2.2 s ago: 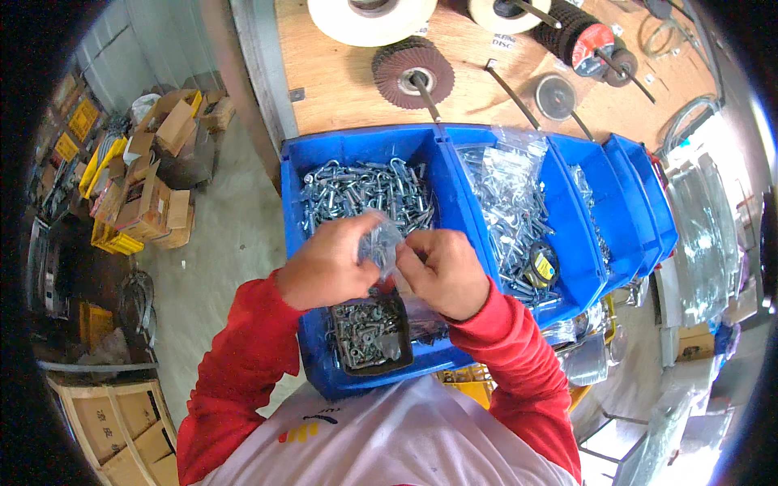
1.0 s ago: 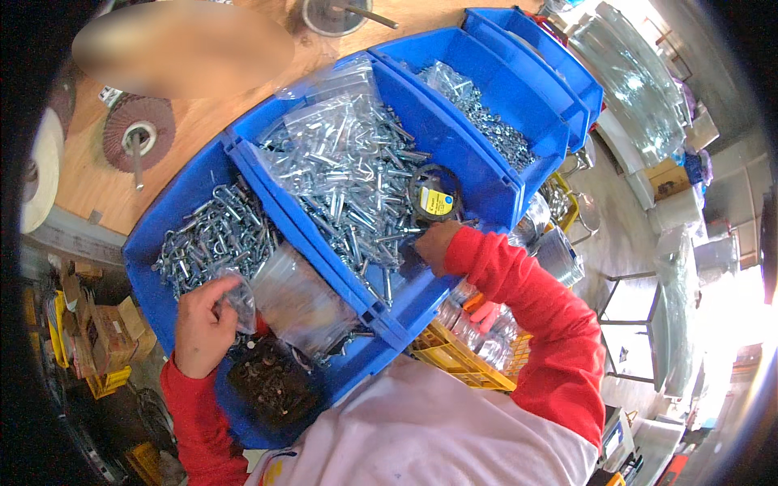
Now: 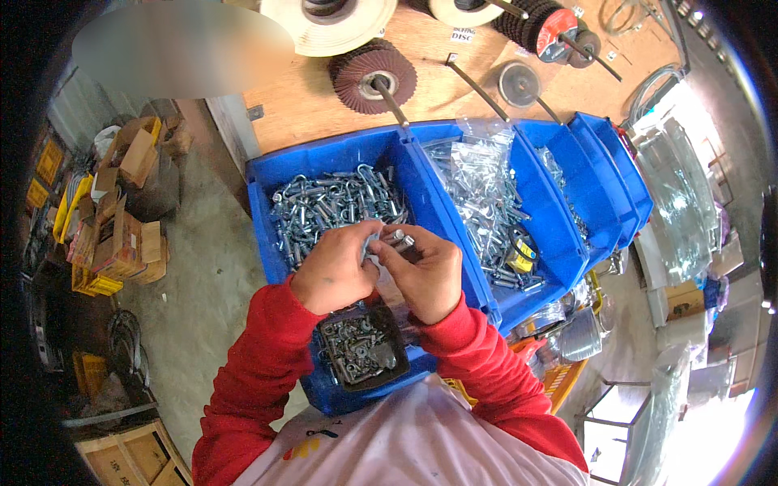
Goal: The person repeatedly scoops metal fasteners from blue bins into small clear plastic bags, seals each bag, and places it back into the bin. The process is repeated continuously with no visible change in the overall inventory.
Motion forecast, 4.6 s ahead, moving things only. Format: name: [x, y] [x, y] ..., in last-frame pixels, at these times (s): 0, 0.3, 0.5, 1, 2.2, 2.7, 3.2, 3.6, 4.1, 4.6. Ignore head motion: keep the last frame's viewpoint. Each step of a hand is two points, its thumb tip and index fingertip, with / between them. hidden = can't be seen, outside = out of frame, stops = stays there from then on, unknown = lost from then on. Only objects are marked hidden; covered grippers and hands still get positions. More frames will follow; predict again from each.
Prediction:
small clear zip bag: [371, 249] [374, 249] [353, 238] [293, 235] [269, 240] [321, 243] [360, 215] [363, 230] [360, 215] [365, 211]
handful of steel nuts: hidden hidden hidden hidden [589, 237] [554, 235] [486, 230] [371, 226] hidden hidden
left hand: [367, 263]/[383, 230] [363, 260]/[376, 224] [343, 255]/[352, 212] [277, 231]/[281, 199] [256, 234]/[252, 202] [308, 250]/[305, 217] [352, 233]/[361, 199] [367, 239]/[369, 207] [369, 231]/[371, 200] [374, 232]/[362, 199]
right hand: [378, 244]/[388, 228] [384, 235]/[392, 212] [440, 248]/[442, 225] [580, 255]/[581, 248] [607, 240]/[592, 227] [595, 239]/[588, 230] [604, 215]/[598, 204] [367, 230]/[360, 215] [357, 210]/[359, 203] [357, 198]/[367, 196]

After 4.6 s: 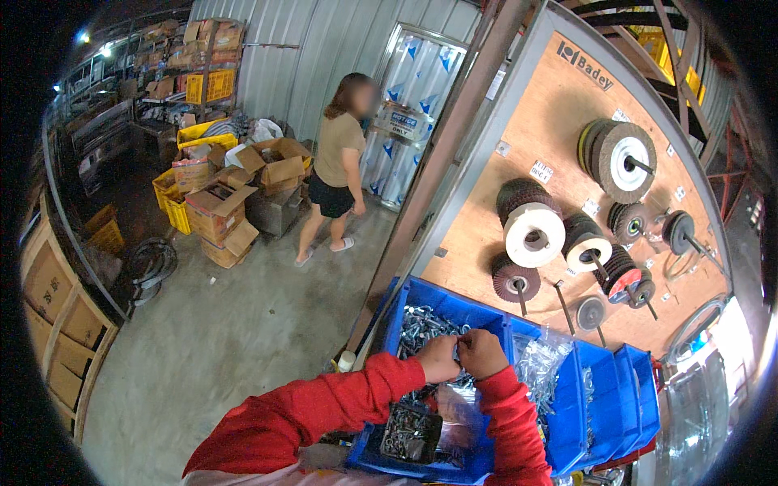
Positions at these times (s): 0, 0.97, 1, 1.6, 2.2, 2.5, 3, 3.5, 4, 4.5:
small clear zip bag: [457, 354] [458, 370] [455, 372] [460, 356] [452, 366] [464, 388] [471, 405] [509, 434] [546, 359] [536, 359]
left hand: [455, 370]/[457, 345] [454, 359]/[449, 353] [450, 359]/[443, 355] [448, 347]/[448, 342] [442, 352]/[459, 347] [459, 379]/[477, 349] [464, 390]/[463, 387] [513, 416]/[509, 413] [556, 336]/[541, 338] [447, 399]/[445, 389]
right hand: [460, 342]/[464, 345] [460, 363]/[462, 360] [459, 369]/[461, 365] [475, 371]/[476, 368] [480, 371]/[489, 368] [487, 378]/[497, 370] [495, 401]/[496, 406] [540, 437]/[538, 438] [573, 350]/[568, 358] [499, 438]/[509, 430]

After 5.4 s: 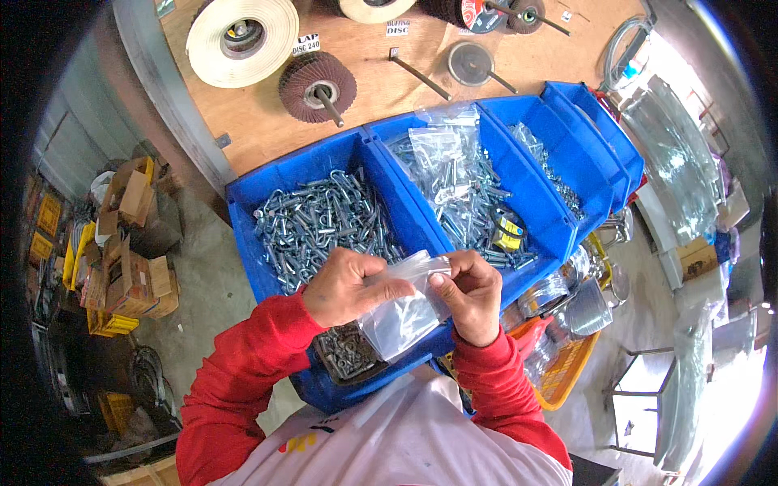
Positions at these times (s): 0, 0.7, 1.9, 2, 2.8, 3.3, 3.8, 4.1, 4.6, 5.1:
small clear zip bag: [404, 301] [469, 301] [357, 268] [336, 242] [309, 234] [306, 229] [309, 237] [316, 234] [315, 236] [295, 238]
stack of empty clear zip bags: [399, 318] [403, 303] stops
steel hook bolt: hidden hidden hidden hidden [360, 190] [301, 215] hidden hidden hidden hidden
steel hook bolt: hidden hidden hidden hidden hidden hidden hidden [365, 193] [321, 200] hidden
left hand: [410, 293]/[378, 295] [425, 264]/[424, 251] [327, 320]/[340, 288] [315, 273]/[312, 230] [313, 254]/[304, 239] [308, 243]/[308, 217] [312, 254]/[311, 233] [313, 246]/[314, 224] [320, 244]/[321, 224] [272, 249]/[275, 205]
right hand: [432, 280]/[442, 271] [504, 262]/[496, 262] [359, 308]/[377, 319] [332, 297]/[347, 302] [361, 208]/[361, 200] [319, 215]/[308, 204] [346, 220]/[359, 200] [363, 201]/[368, 189] [318, 224]/[315, 209] [490, 197]/[487, 191]

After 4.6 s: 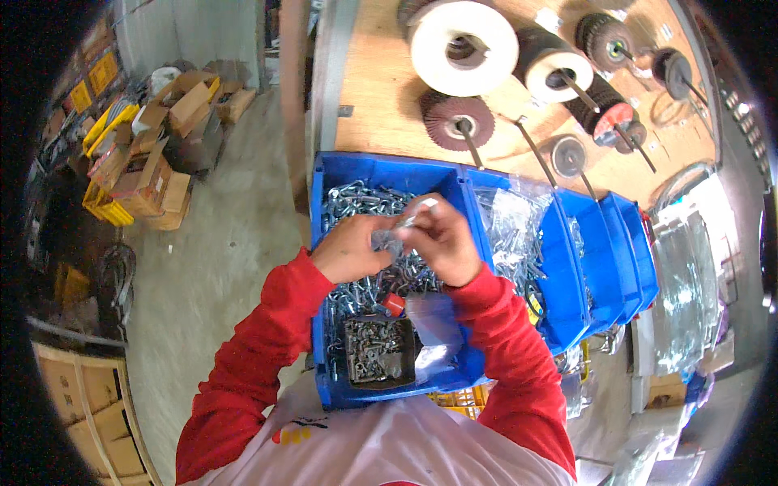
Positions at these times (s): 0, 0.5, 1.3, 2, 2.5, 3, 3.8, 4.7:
small clear zip bag: [387, 242] [365, 234] [378, 240] [408, 259] [367, 247] [334, 240] [351, 248] [366, 242]
handful of steel nuts: hidden hidden hidden hidden hidden hidden [600, 322] [579, 310]
left hand: [390, 252]/[396, 234] [342, 234]/[360, 195] [377, 254]/[379, 215] [413, 274]/[427, 251] [351, 241]/[366, 211] [321, 233]/[330, 205] [344, 240]/[354, 211] [354, 243]/[363, 216]
right hand: [402, 235]/[406, 220] [545, 276]/[545, 271] [509, 330]/[514, 325] [421, 269]/[412, 249] [602, 292]/[598, 288] [559, 314]/[559, 310] [625, 318]/[613, 297] [575, 302]/[573, 305]

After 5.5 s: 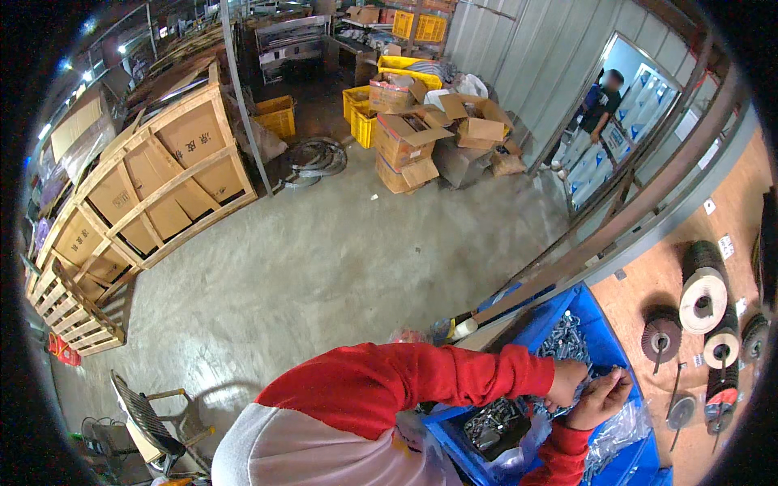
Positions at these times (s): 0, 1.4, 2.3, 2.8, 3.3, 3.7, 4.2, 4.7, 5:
small clear zip bag: [582, 386] [581, 391] [578, 399] [563, 385] [582, 412] [578, 434] [582, 435] [580, 443] [586, 441]
left hand: [560, 402]/[576, 387] [558, 401]/[566, 393] [551, 406]/[549, 396] [554, 357]/[567, 357] [569, 402]/[571, 393] [566, 424]/[565, 422] [559, 430]/[560, 429] [563, 435]/[566, 435] [563, 434]/[556, 426]
right hand: [618, 372]/[612, 371] [597, 379]/[595, 379] [582, 401]/[590, 398] [568, 391]/[573, 388] [582, 407]/[585, 406] [576, 430]/[574, 433] [564, 438]/[565, 434] [570, 445]/[569, 443] [589, 454]/[577, 455]

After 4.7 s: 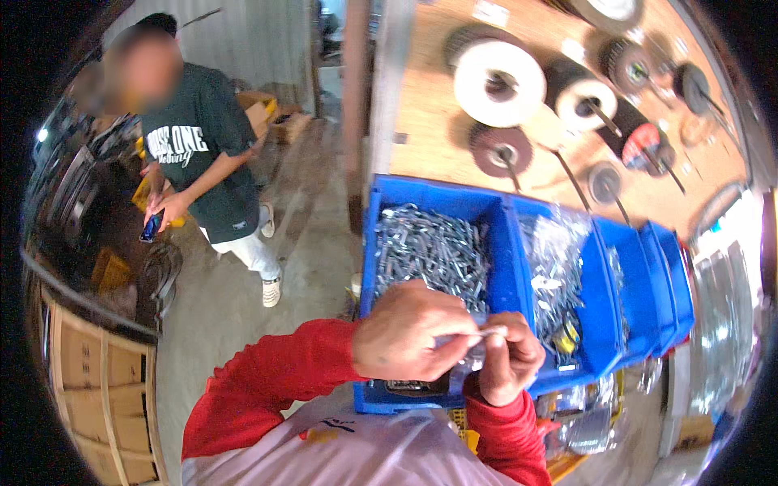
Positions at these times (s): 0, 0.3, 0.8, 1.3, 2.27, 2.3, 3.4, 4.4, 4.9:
small clear zip bag: [474, 352] [482, 344] [474, 337] [487, 341] [575, 246] [565, 243] [550, 246] stops
small clear zip bag: hidden hidden hidden hidden hidden hidden [488, 354] [516, 352] [461, 310]
stack of empty clear zip bags: [471, 353] [471, 353] [471, 353] [471, 353] [471, 353] [471, 353] [480, 366] [494, 394] [494, 394]
left hand: [467, 339]/[469, 337] [464, 339]/[451, 336] [458, 326]/[450, 326] [469, 328]/[465, 325] [573, 232]/[552, 243] [568, 225]/[545, 234] [499, 321]/[472, 323] [512, 332]/[516, 318] [462, 321]/[452, 324]
right hand: [491, 335]/[488, 334] [523, 325]/[513, 334] [492, 329]/[494, 328] [508, 333]/[502, 337] [601, 232]/[593, 248] [588, 218]/[584, 231] [519, 348]/[521, 345] [542, 331]/[545, 326] [464, 363]/[483, 347]

